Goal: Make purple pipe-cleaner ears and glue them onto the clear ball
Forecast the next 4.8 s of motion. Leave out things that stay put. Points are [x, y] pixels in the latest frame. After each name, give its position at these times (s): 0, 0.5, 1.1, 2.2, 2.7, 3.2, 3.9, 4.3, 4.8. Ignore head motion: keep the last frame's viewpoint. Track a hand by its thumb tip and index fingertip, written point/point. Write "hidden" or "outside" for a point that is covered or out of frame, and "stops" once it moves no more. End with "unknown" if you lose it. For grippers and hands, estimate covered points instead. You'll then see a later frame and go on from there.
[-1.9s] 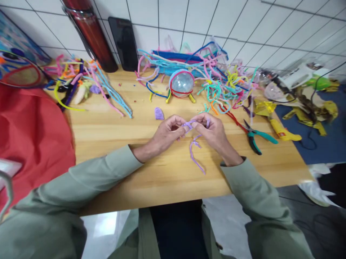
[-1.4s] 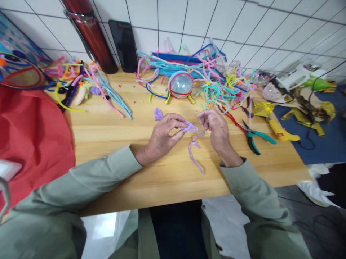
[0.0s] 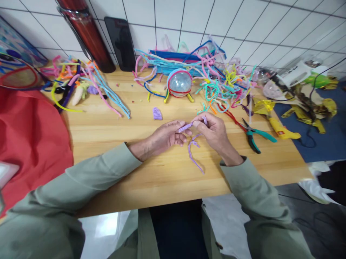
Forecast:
woven purple pipe-cleaner ear: [184, 128] [186, 128] [184, 129] [180, 127] [182, 125] [185, 124] [185, 122] stops
short purple pipe cleaner: [205, 122] [203, 123] [202, 123] [203, 125] [203, 122] [204, 125] [197, 135] stops
left hand: [189, 123]/[187, 129] [192, 128]/[186, 128] [188, 124]/[183, 129] [186, 136]/[186, 123] [188, 127]/[183, 125] [188, 123]/[181, 124] stops
right hand: [193, 123]/[193, 126] [191, 123]/[192, 127] [190, 124]/[189, 123] [189, 126]/[187, 125] [190, 123]/[192, 125] [202, 110]/[201, 117] [188, 122]/[189, 122] [188, 123]/[189, 123] [187, 125]/[187, 125]

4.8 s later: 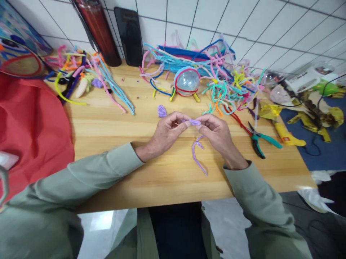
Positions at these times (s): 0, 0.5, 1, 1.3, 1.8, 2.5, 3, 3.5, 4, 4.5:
woven purple pipe-cleaner ear: [194, 123] [191, 125] [195, 128] [197, 127] [195, 130] [194, 131] [193, 129] [192, 128] stops
left hand: [195, 123]/[189, 122] [193, 127]/[191, 123] [192, 129]/[193, 126] [191, 129]/[194, 127] [190, 134]/[190, 137] [190, 134]/[191, 137] [189, 130]/[188, 137] [187, 128]/[185, 135] stops

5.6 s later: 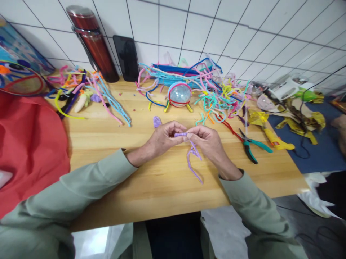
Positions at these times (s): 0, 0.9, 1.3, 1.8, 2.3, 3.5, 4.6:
short purple pipe cleaner: [195, 147] [192, 146] [194, 148] [193, 147] [192, 146] [201, 142] [197, 148]
left hand: [190, 140]/[184, 133] [188, 132]/[182, 133] [187, 133]/[182, 133] [189, 134]/[183, 134] [186, 130]/[182, 132] [188, 131]/[183, 137] [188, 133]/[183, 139]
right hand: [186, 135]/[187, 137] [185, 135]/[188, 130] [184, 135]/[187, 129] [184, 136]/[188, 129] [185, 136]/[187, 136] [189, 137]/[187, 135] [189, 136]/[186, 138]

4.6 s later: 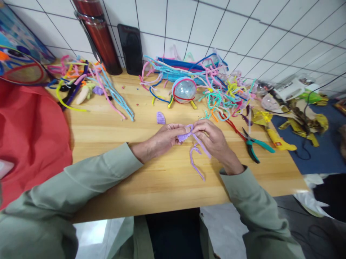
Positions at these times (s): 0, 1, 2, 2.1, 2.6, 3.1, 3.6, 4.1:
short purple pipe cleaner: [202, 145] [200, 136] [201, 136] [199, 137] [202, 135] [199, 141] [199, 141] [183, 144]
right hand: [194, 132]/[191, 134] [193, 135]/[194, 131] [187, 129]/[193, 129] [186, 130]/[191, 129] [189, 129]/[192, 129] [186, 132]/[189, 131] [190, 129]/[192, 133] [186, 130]/[189, 131]

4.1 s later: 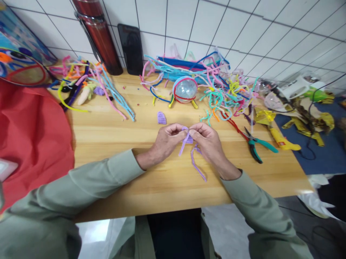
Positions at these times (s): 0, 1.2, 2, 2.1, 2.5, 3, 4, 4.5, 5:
woven purple pipe-cleaner ear: [189, 137] [192, 137] stops
short purple pipe cleaner: [184, 144] [180, 141] [187, 130] [187, 130] [188, 130] [189, 130] hidden hidden hidden

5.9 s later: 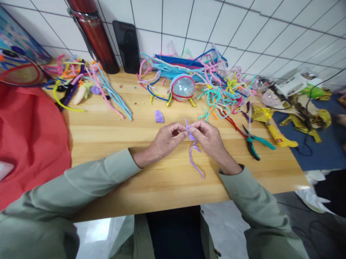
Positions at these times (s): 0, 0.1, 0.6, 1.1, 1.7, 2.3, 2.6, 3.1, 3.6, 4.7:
short purple pipe cleaner: [187, 124] [190, 124] [191, 125] [192, 123] [194, 122] [195, 124] [195, 124] [193, 126] [190, 130] hidden

